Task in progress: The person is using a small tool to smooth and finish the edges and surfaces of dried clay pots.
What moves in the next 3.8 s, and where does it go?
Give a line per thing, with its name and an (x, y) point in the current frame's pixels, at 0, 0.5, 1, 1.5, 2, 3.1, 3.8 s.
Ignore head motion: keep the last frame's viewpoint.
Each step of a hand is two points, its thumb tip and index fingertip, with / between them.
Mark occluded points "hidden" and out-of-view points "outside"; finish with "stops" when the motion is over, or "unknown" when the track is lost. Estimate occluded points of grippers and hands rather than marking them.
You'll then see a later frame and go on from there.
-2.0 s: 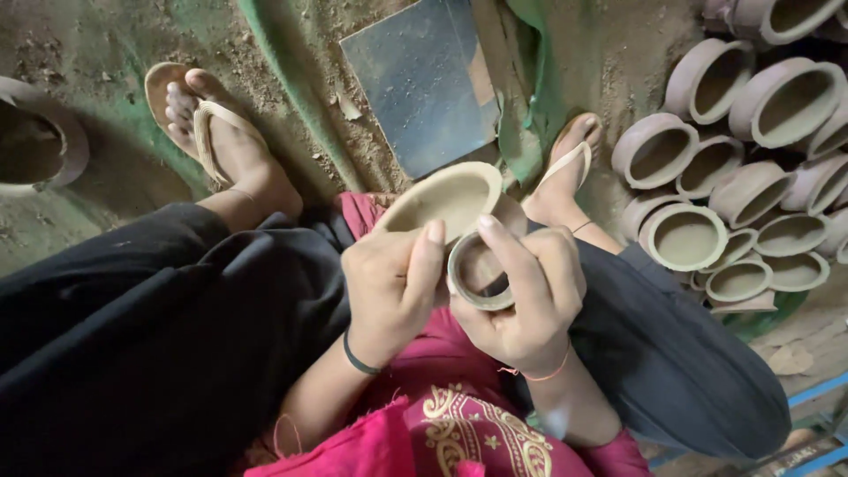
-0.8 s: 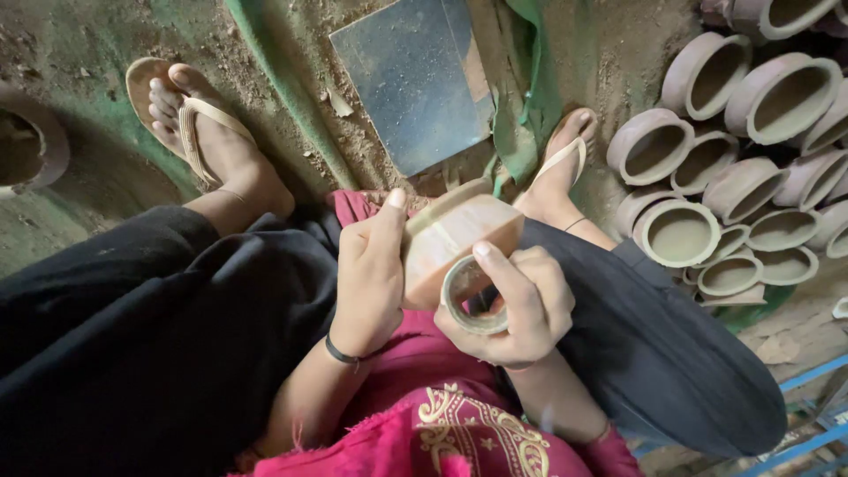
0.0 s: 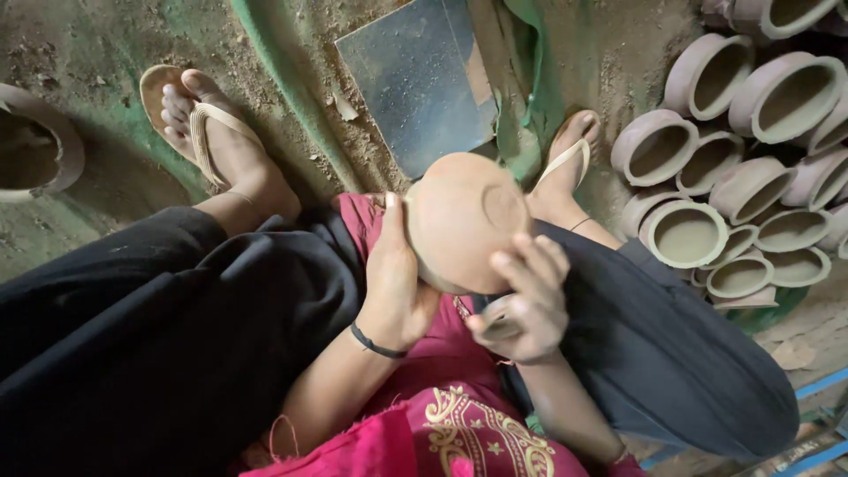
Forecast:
small tan clay pot: (466, 223) (490, 258) (487, 271) (471, 242) (445, 232) (456, 217) (354, 175)
metal ring scraping tool: (500, 322) (502, 174) (522, 193) (545, 214) (500, 208) hidden (444, 168)
left hand: (392, 198)/(446, 187) (506, 324)/(473, 314) (502, 295)/(484, 313) (470, 257)/(471, 266) (466, 274)/(465, 244) (418, 171)/(463, 175) (353, 187)/(363, 186)
right hand: (470, 322)/(519, 296) (521, 177)/(492, 174) (523, 195)/(500, 182) (561, 235)/(540, 181) (481, 222)/(489, 175) (463, 213)/(469, 170) (438, 178)/(449, 138)

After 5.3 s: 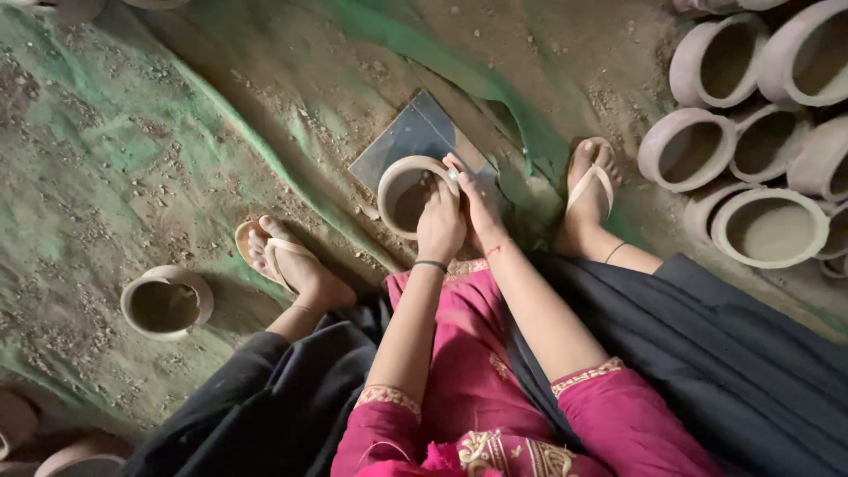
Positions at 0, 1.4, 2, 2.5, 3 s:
small tan clay pot: (419, 197) (440, 183) (440, 171) (438, 187) (432, 181)
left hand: (460, 204)/(444, 176) (472, 203)/(462, 165) (462, 199)/(456, 172) (474, 204)/(462, 171) (466, 203)/(458, 199)
right hand: (462, 173)/(447, 158) (450, 133)/(436, 126) (407, 152)/(403, 131) (417, 146)/(408, 142) (406, 202)/(388, 195)

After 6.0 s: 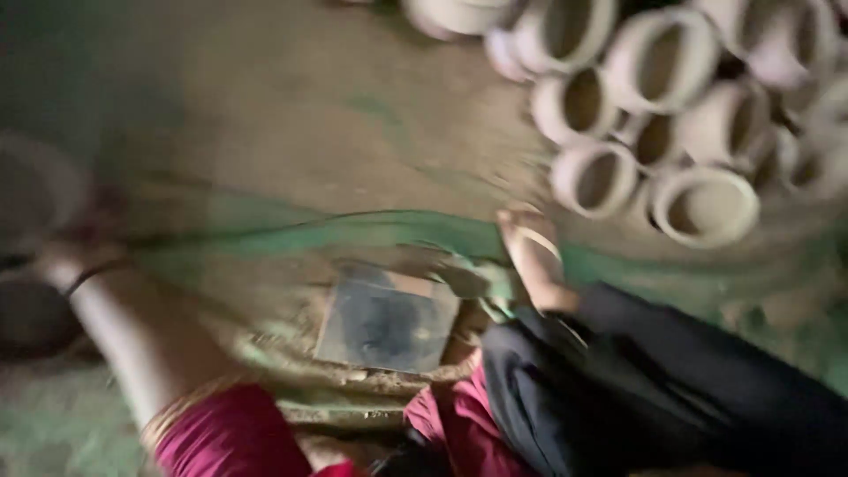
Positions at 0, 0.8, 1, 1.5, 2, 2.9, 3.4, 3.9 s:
pinkish clay pot: (594, 179) (551, 165) (552, 172) (493, 245) outside (456, 462) (492, 366) (482, 447)
metal ring scraping tool: hidden hidden hidden (688, 414) outside (471, 424) (475, 290) hidden
left hand: (28, 235)/(52, 221) (547, 206)/(542, 192) (550, 210)/(542, 204) (435, 224)/(460, 217) (366, 463)/(389, 415) (419, 445)/(429, 405) (542, 418)/(538, 385) (485, 437)/(498, 402)

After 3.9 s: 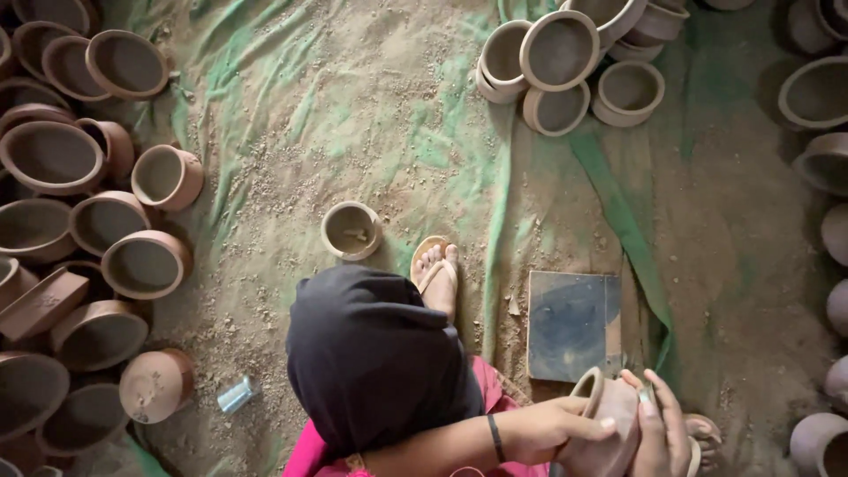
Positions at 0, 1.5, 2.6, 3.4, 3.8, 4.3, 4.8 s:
pinkish clay pot: (603, 424) (594, 423) (570, 472) (553, 455) (554, 462) (569, 426) (543, 449)
metal ring scraping tool: hidden hidden (644, 416) outside (647, 437) outside outside
left hand: (612, 425)/(628, 431) (547, 362)/(599, 385) outside outside outside (576, 442)/(597, 411) outside

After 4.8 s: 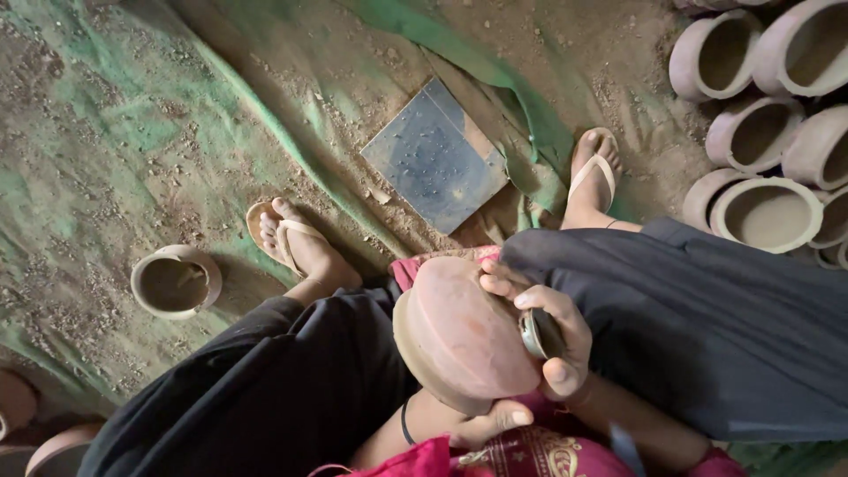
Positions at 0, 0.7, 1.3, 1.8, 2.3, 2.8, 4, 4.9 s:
pinkish clay pot: (464, 334) (449, 304) (488, 310) (464, 317) (474, 323) (459, 313) (478, 350) (460, 334)
metal ring scraping tool: (538, 334) (509, 319) (488, 235) (528, 332) (521, 295) (524, 342) (529, 310) (538, 357)
left hand: (517, 412)/(525, 331) (476, 384)/(488, 316) (520, 419)/(527, 336) (430, 357)/(474, 281) (529, 389)/(535, 368) (411, 347)/(471, 280) outside/(481, 446) (428, 407)/(476, 299)
right hand: (555, 369)/(519, 302) (509, 350)/(492, 282) (519, 220)/(470, 224) (530, 367)/(509, 303) (546, 320)/(503, 278) (549, 361)/(511, 291) (564, 327)/(506, 281) (542, 393)/(518, 323)

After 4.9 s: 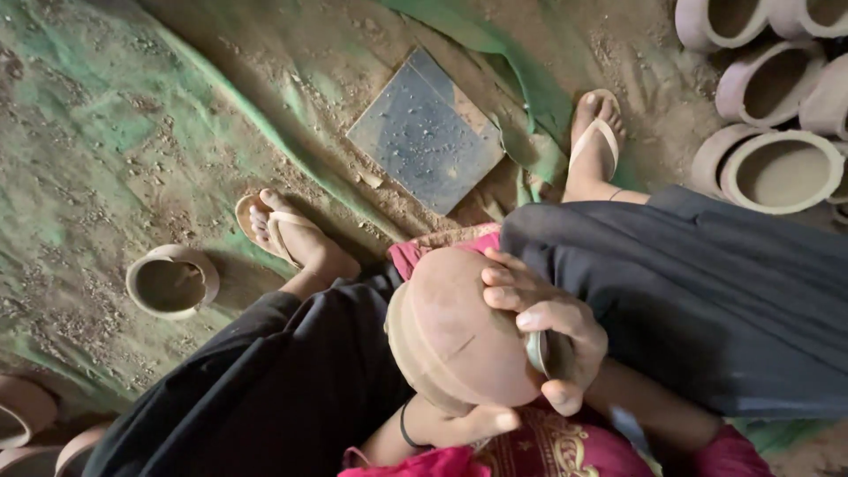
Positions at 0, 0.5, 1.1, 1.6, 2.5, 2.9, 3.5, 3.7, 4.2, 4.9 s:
pinkish clay pot: (461, 331) (497, 316) (478, 320) (487, 355) (478, 290) (472, 290) (463, 288) (459, 285) (447, 280) (461, 283)
metal ring scraping tool: (545, 352) (494, 235) (553, 347) (534, 319) (475, 340) (478, 333) (474, 332) (473, 329) (503, 352) (472, 329)
left hand: (429, 412)/(478, 292) (406, 358)/(469, 244) (461, 389)/(493, 276) (553, 412)/(564, 358) (436, 318)/(439, 348) (440, 309)/(444, 337) (434, 308)/(446, 334) (431, 304)/(442, 329) (408, 303)/(411, 336) (438, 310)/(436, 345)
right hand: (549, 390)/(522, 318) (519, 221)/(466, 223) (558, 385)/(534, 309) (568, 344)/(497, 285) (447, 350)/(472, 291) (447, 339)/(469, 289) (442, 345)/(464, 288) (444, 336)/(461, 286) (474, 356)/(502, 292) (440, 338)/(450, 294)

